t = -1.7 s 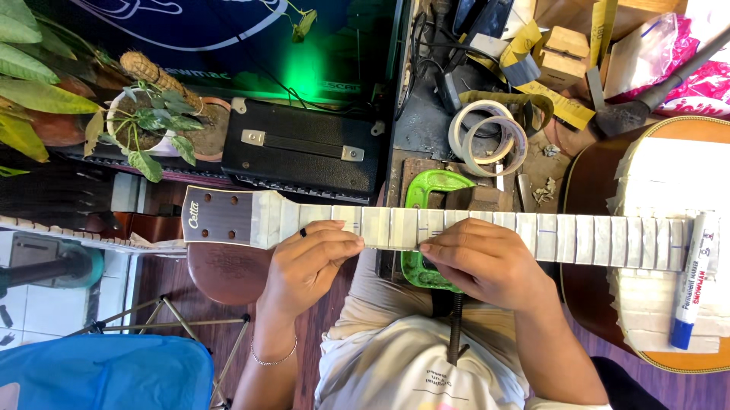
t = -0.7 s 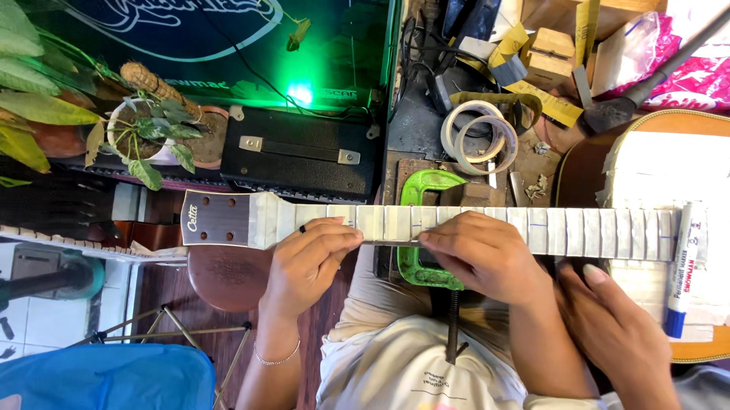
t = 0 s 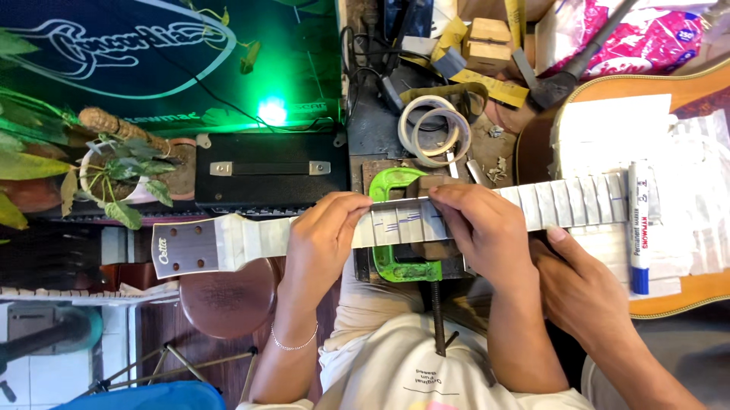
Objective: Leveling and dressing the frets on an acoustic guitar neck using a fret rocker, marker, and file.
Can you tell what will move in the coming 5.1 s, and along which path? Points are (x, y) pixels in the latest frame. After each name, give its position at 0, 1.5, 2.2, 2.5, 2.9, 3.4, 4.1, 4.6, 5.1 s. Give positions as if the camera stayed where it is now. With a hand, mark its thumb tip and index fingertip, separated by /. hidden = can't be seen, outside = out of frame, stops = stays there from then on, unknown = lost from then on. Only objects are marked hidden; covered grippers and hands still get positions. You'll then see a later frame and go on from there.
flat metal fret rocker: (399, 202) (400, 202) (402, 231) (402, 231) (402, 236) stops
left hand: (361, 206)/(371, 206) (361, 207)/(375, 208) (365, 225)/(376, 227) (365, 225)/(375, 227) (363, 232)/(374, 235) (365, 237)/(374, 238) (365, 239)/(374, 239) (367, 245)/(376, 246) (365, 244)/(373, 246)
right hand: (438, 201)/(431, 199) (438, 199)/(428, 198) (439, 220)/(431, 218) (440, 218)/(431, 217) (439, 224)/(431, 224) (441, 231)/(430, 228) stops

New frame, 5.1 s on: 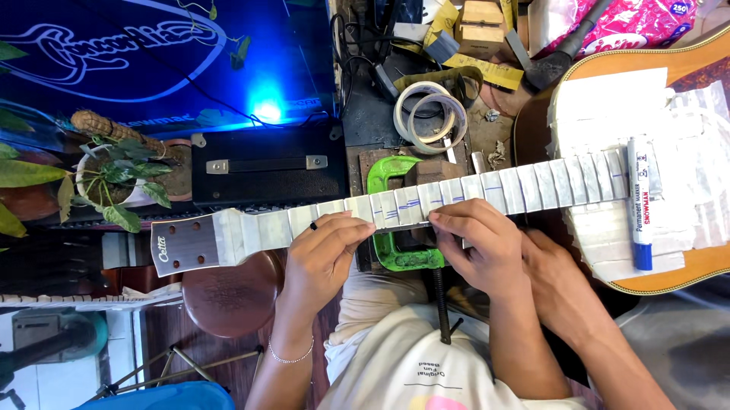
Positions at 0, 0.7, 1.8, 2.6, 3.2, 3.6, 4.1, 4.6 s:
flat metal fret rocker: (403, 227) (406, 225) (346, 248) (405, 253) (432, 267) (450, 276) (473, 287) (496, 277)
white permanent marker: (640, 203) (640, 203) (658, 205) (560, 187) (485, 288) (499, 287) (543, 277) (579, 266)
blue marker cap: (642, 256) (642, 256) (682, 258) (588, 261) (523, 264) (506, 272) (486, 283) (492, 278)
left hand: (366, 231)/(374, 232) (370, 231)/(377, 232) (303, 223)/(309, 221) (431, 252)/(433, 239) (513, 284)/(515, 263) (518, 291)/(515, 265) (511, 295)/(492, 243) (531, 290)/(521, 238)
right hand: (440, 220)/(429, 218) (443, 221)/(433, 218) (596, 186)/(619, 163) (557, 197)/(578, 163) (531, 250)/(521, 242) (496, 290)/(482, 271) (496, 286)/(485, 269) (536, 287)/(532, 278)

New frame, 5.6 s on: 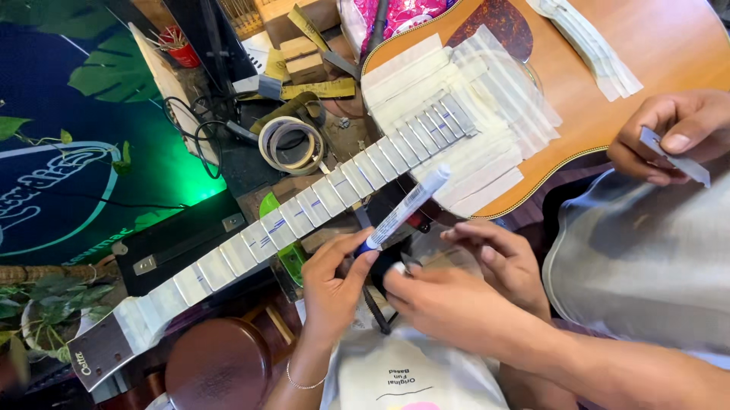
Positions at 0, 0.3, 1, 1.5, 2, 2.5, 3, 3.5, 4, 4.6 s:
flat metal fret rocker: hidden hidden hidden (275, 356) (273, 337) (270, 317) (267, 297) (260, 251) stops
white permanent marker: (405, 210) (392, 260) (400, 233) (333, 216) (325, 256) (342, 257) (312, 311) (311, 241) (312, 248) (319, 252)
blue marker cap: (365, 247) (349, 296) (311, 322) (277, 291) (289, 287) (305, 292) hidden hidden hidden hidden
left hand: (373, 253)/(372, 234) (358, 297)/(356, 280) (314, 321)/(323, 315) (286, 295)/(286, 279) (300, 286)/(295, 271) (320, 288)/(308, 271) (210, 284)/(227, 273) (231, 263)/(229, 260) (228, 264)/(230, 264) (232, 267)/(232, 268)
right hand: (425, 277)/(413, 274) (389, 298)/(378, 273) (353, 283)/(348, 274) (289, 240)/(285, 231) (285, 289)/(281, 283) (296, 284)/(305, 288) (283, 303)/(274, 295) (295, 230)/(282, 229) (291, 230)/(285, 232) (293, 234)/(287, 235)

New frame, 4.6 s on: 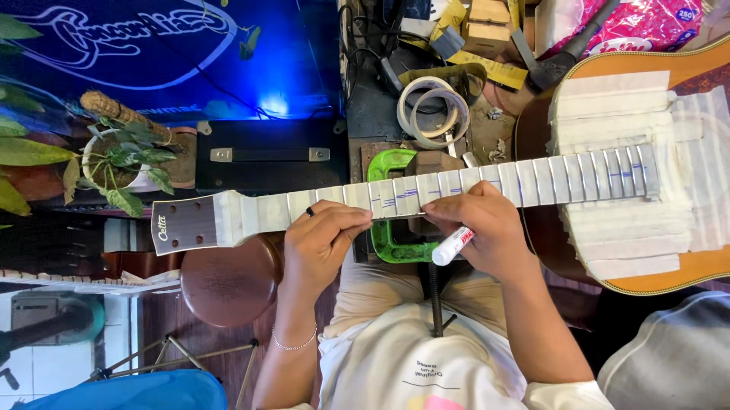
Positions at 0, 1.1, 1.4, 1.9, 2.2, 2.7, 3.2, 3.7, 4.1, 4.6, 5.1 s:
flat metal fret rocker: (398, 218) (399, 216) (399, 211) (398, 210) (400, 210) (395, 259) hidden hidden hidden hidden hidden
white permanent marker: (453, 245) (456, 249) (450, 231) (449, 228) (451, 227) (562, 258) (490, 277) (470, 240) (467, 228) (466, 225) (516, 253)
blue marker cap: hidden hidden hidden hidden hidden hidden (407, 275) (395, 258) (380, 244) (378, 241) (410, 252)
left hand: (368, 218)/(369, 220) (368, 217)/(370, 218) (365, 205)/(368, 207) (366, 205)/(367, 207) (367, 205)/(369, 206) (377, 241)/(377, 242) (421, 282)/(420, 268) (393, 255)/(400, 272) (374, 242)/(388, 259) (373, 241)/(387, 256) (419, 253)/(419, 239)
right hand: (431, 212)/(430, 212) (434, 210)/(430, 211) (432, 202)/(428, 203) (435, 201)/(429, 201) (436, 201)/(431, 201) (494, 244)/(462, 230) (419, 273)/(423, 279) (417, 231)/(418, 222) (414, 221)/(417, 215) (417, 220)/(420, 214) (445, 260)/(452, 251)

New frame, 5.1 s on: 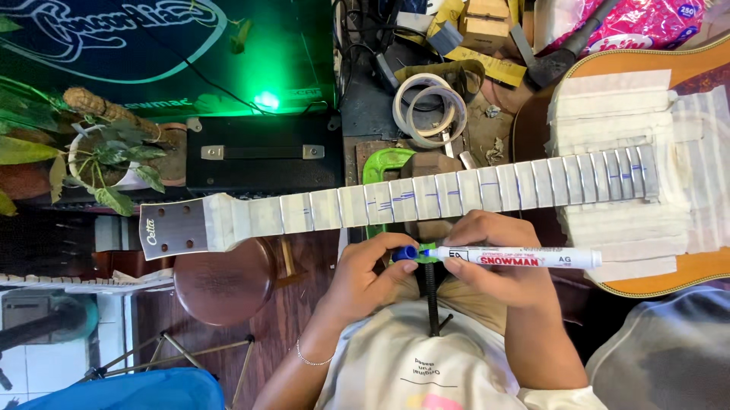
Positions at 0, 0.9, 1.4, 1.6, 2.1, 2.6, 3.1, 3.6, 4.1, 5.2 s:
flat metal fret rocker: hidden (486, 268) (578, 299) (618, 313) (725, 349) outside outside outside outside hidden
white permanent marker: (513, 257) (586, 273) (603, 307) (666, 329) (711, 377) (668, 372) (623, 349) (593, 344) (685, 384) (648, 321)
blue marker cap: (405, 254) (515, 279) hidden hidden hidden hidden hidden hidden hidden hidden
left hand: (414, 255)/(414, 241) (503, 275)/(509, 254) (630, 244)/(636, 265) (681, 299)/(683, 286) (705, 379)/outside (715, 383)/outside (717, 376)/outside (708, 393)/outside (713, 390)/outside (649, 323)/(659, 319)
right hand: (440, 264)/(448, 254) (526, 268)/(517, 276) (598, 325)/(618, 277) (632, 335)/(651, 296) (661, 344)/(681, 343) (567, 332)/(587, 330) (490, 317)/(504, 304) (586, 339)/(598, 311) (679, 375)/(662, 359) (648, 321)/(621, 314)

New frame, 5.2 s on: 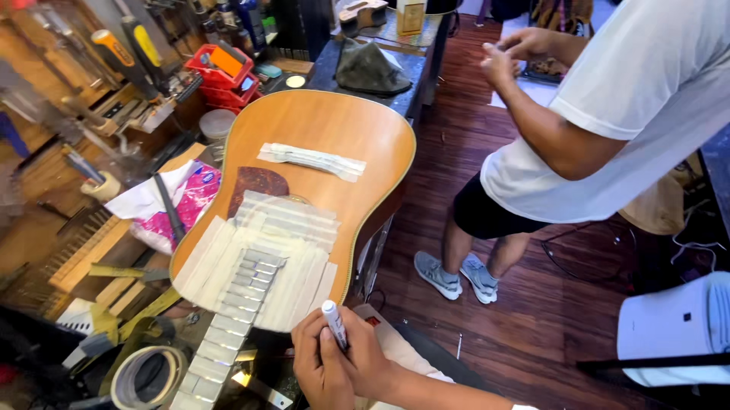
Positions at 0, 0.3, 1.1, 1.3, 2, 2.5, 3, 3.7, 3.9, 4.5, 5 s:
white permanent marker: (334, 323) (263, 372) outside outside outside outside outside (286, 380) (287, 377) (266, 375) (204, 373)
left hand: (326, 331)/(336, 315) (249, 391)/(261, 358) outside outside outside outside outside outside/(250, 404) (288, 406)/(261, 385) (287, 404)/(260, 383) (296, 399)/(264, 380)
right hand: (325, 331)/(330, 335) (256, 384)/(270, 385) outside outside outside outside outside (287, 405)/(286, 394) (291, 402)/(296, 388) (274, 387)/(290, 377) (268, 390)/(261, 371)

